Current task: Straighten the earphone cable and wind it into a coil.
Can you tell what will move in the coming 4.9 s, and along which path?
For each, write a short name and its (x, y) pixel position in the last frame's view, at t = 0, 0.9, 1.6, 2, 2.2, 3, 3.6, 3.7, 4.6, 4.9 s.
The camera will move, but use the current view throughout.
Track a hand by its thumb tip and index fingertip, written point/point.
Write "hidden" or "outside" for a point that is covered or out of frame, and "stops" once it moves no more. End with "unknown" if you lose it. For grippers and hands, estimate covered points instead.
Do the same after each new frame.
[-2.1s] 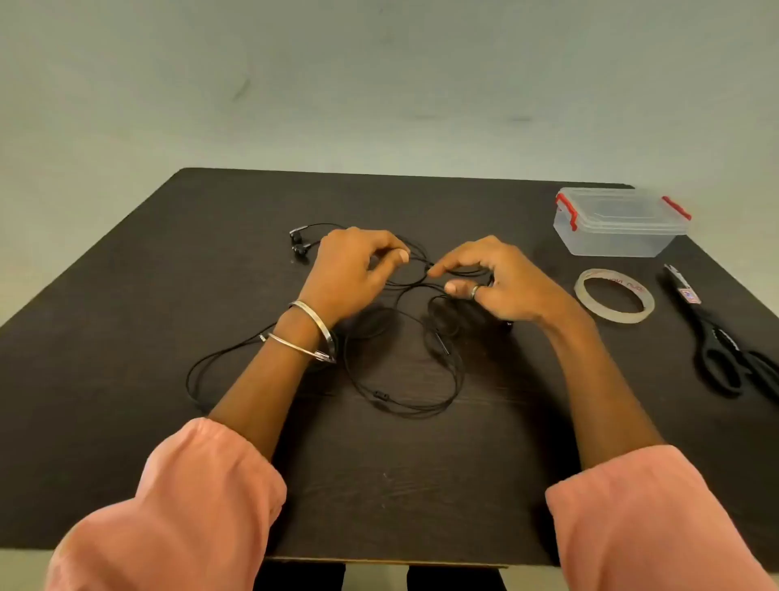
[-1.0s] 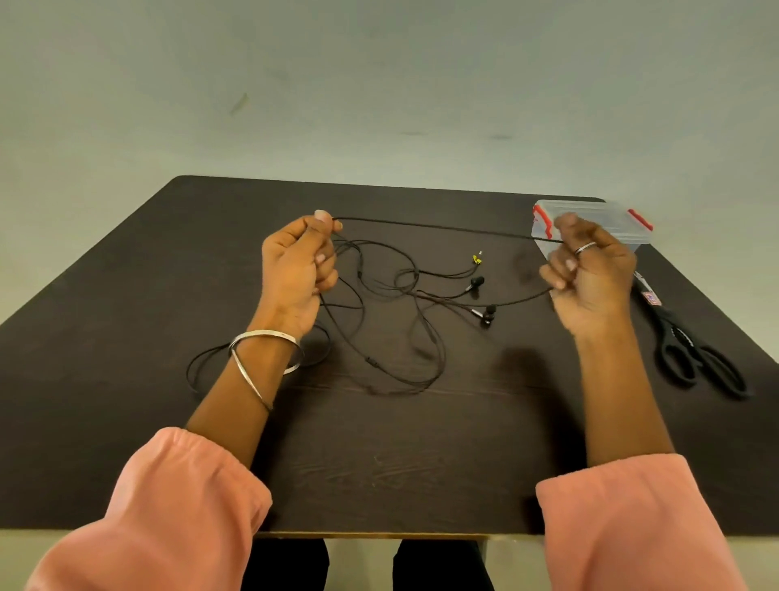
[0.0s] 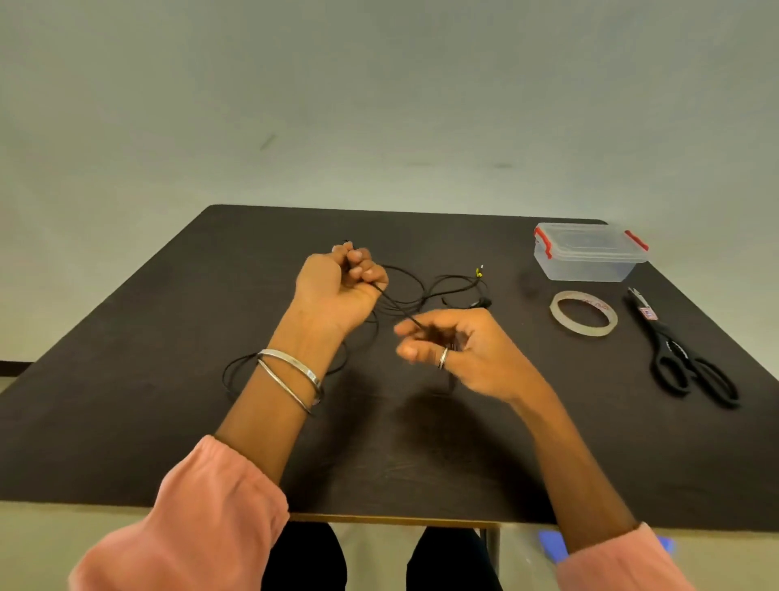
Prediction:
black earphones with yellow tag: (420, 302) (510, 312) (507, 150) (491, 167) (478, 189) (444, 254) (505, 185) (502, 191) (506, 270) (484, 184)
left hand: (352, 254)/(349, 249) (473, 193)/(483, 208) (421, 89)/(421, 113) (410, 87)/(410, 122) (409, 92)/(412, 125) (457, 91)/(455, 122) (431, 81)/(433, 100) (431, 92)/(435, 105) (462, 108)/(463, 107) (391, 66)/(399, 81)
right hand: (405, 349)/(397, 332) (508, 173)/(505, 162) (568, 195)/(557, 209) (582, 229)/(595, 293) (550, 268)/(568, 341) (459, 236)/(441, 209) (511, 211)/(497, 194) (511, 212)/(495, 190) (499, 168)/(484, 171) (515, 235)/(492, 229)

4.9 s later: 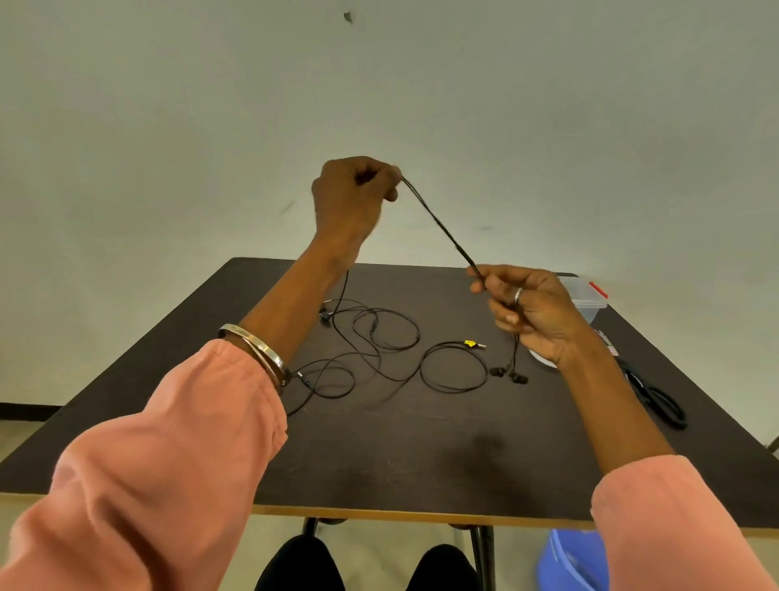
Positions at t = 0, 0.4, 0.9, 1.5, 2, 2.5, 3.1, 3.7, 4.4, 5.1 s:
black earphones with yellow tag: (456, 246) (456, 282) (466, 330) (449, 361) (470, 299) (443, 382) (476, 301) (457, 304) (481, 344) (484, 365)
left hand: (396, 169)/(401, 177) (390, 206)/(393, 221) (447, 258)/(447, 265) (440, 289)/(442, 313) (409, 301)/(405, 334) (430, 296)/(428, 327) (407, 307)/(416, 332) (407, 306)/(413, 332) (427, 302)/(433, 330) (421, 326)/(431, 349)
right hand: (487, 281)/(470, 277) (506, 328)/(500, 356) (467, 281)/(456, 287) (458, 302)/(451, 287) (537, 287)/(525, 294) (438, 329)/(431, 308) (563, 289)/(550, 286) (510, 292)/(487, 288) (441, 315)/(433, 310) (448, 318)/(436, 318)

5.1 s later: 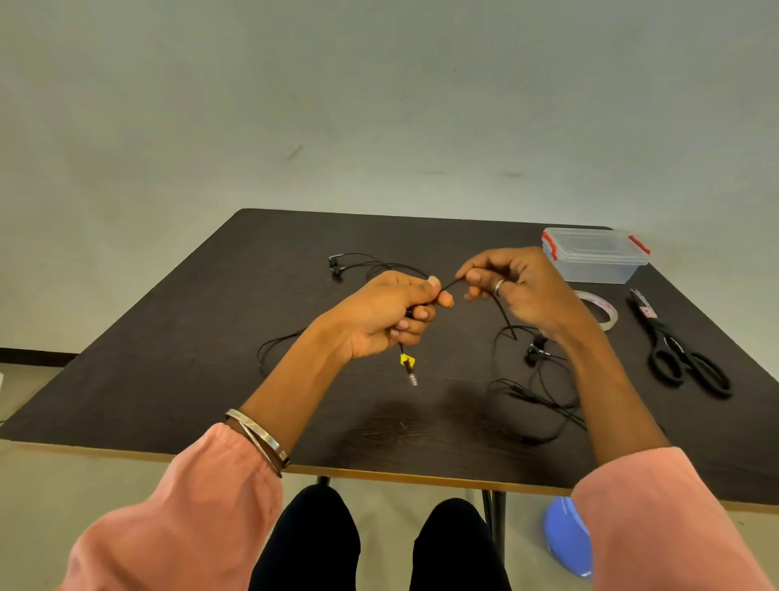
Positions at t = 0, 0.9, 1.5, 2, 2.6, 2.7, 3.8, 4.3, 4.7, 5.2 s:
black earphones with yellow tag: (508, 327) (423, 319) (445, 322) (411, 288) (438, 310) (439, 310) (403, 308) (444, 317) (437, 300) (390, 296)
left hand: (438, 283)/(448, 307) (410, 294)/(406, 266) (444, 335)/(465, 309) (416, 291)/(424, 262) (428, 321)/(445, 283) (430, 325)/(453, 290) (400, 286)/(407, 273) (433, 320)/(455, 313) (429, 298)/(456, 300) (383, 270)/(392, 260)
right hand: (469, 274)/(456, 274) (419, 327)/(414, 322) (447, 286)/(453, 287) (431, 309)/(418, 309) (446, 300)/(446, 312) (447, 296)/(449, 307) (418, 339)/(410, 335) (463, 275)/(460, 285) (481, 267)/(471, 277) (412, 340)/(400, 340)

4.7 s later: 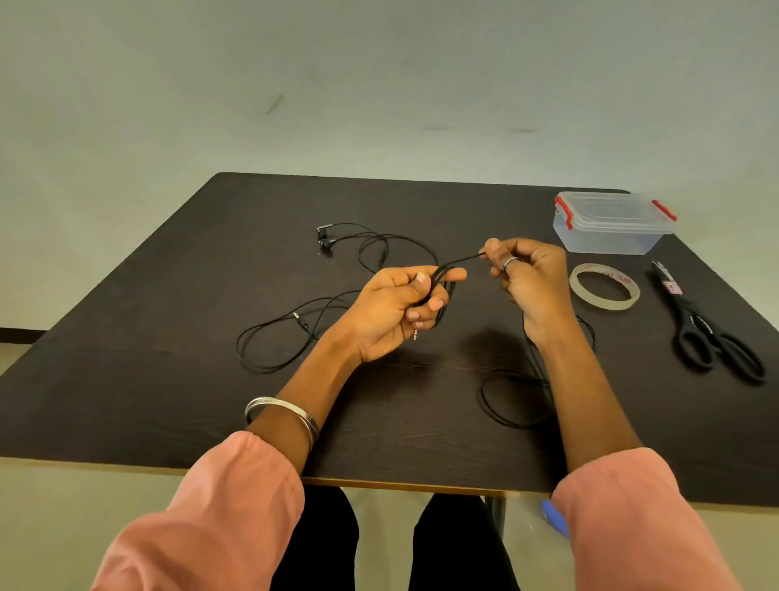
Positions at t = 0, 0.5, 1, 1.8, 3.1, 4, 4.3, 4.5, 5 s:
black earphones with yellow tag: (441, 278) (386, 274) (432, 291) (390, 269) (437, 275) (429, 296) (454, 297) (456, 313) (438, 300)
left hand: (431, 276)/(463, 278) (377, 244)/(388, 231) (424, 286)/(443, 283) (380, 244)/(392, 226) (410, 247)/(450, 253) (423, 284)/(438, 282) (445, 286)/(455, 314) (447, 287)/(464, 313) (425, 266)/(441, 284)
right hand: (492, 238)/(480, 251) (412, 323)/(398, 324) (445, 274)/(448, 284) (420, 309)/(405, 289) (448, 264)/(434, 275) (427, 296)/(432, 298) (460, 266)/(446, 263) (463, 275)/(445, 266) (452, 272)/(436, 268)

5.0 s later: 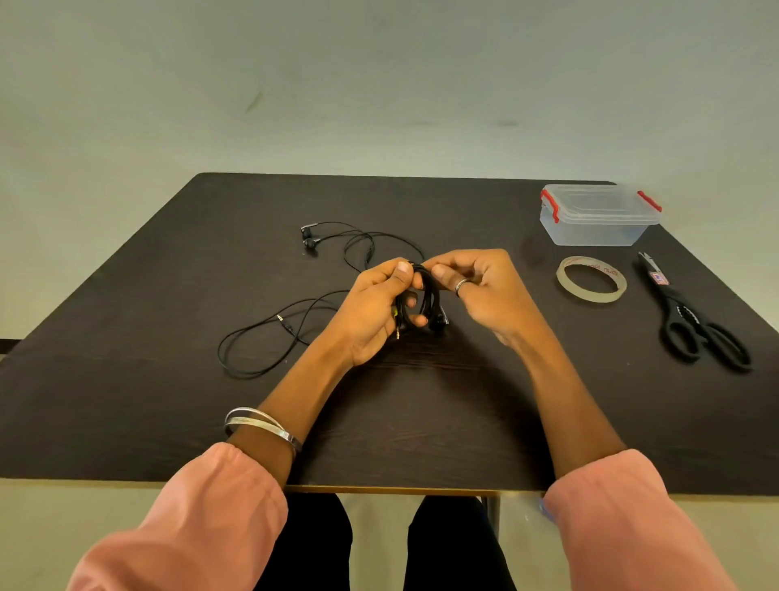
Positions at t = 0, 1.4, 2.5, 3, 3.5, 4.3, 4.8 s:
black earphones with yellow tag: (424, 299) (416, 311) (413, 305) (414, 289) (417, 287) (479, 299) (488, 315)
left hand: (409, 264)/(425, 282) (398, 266)/(416, 291) (395, 265)/(411, 288) (395, 261)/(412, 279) (396, 254)/(413, 277) (452, 256)/(463, 285) (461, 285)/(459, 291)
right hand: (437, 270)/(420, 266) (419, 286)/(410, 275) (426, 286)/(414, 276) (430, 255)/(417, 261) (464, 314)/(442, 283) (494, 302)/(484, 266) (510, 311)/(496, 295)

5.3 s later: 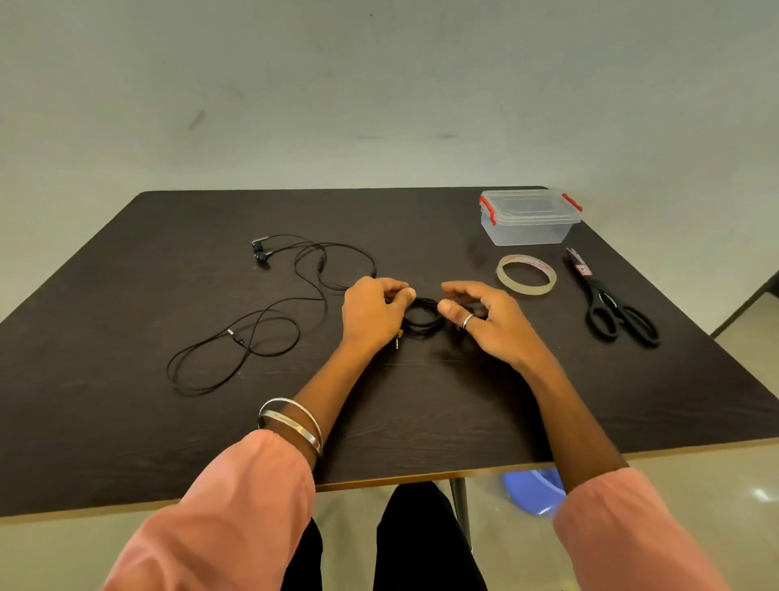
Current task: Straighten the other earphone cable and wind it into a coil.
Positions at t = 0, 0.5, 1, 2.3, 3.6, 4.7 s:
black earphones: (307, 299) (307, 299) (273, 292) (250, 254) (257, 273) (241, 210)
left hand: (408, 286)/(406, 286) (305, 261)/(305, 251) (287, 271)/(291, 294) (230, 246)/(249, 253) (189, 248)/(207, 245) (300, 197)/(312, 186)
right hand: (442, 305)/(440, 286) (418, 271)/(410, 270) (306, 307)/(299, 291) (311, 262)/(309, 248) (372, 246)/(356, 192) (319, 128)/(286, 113)

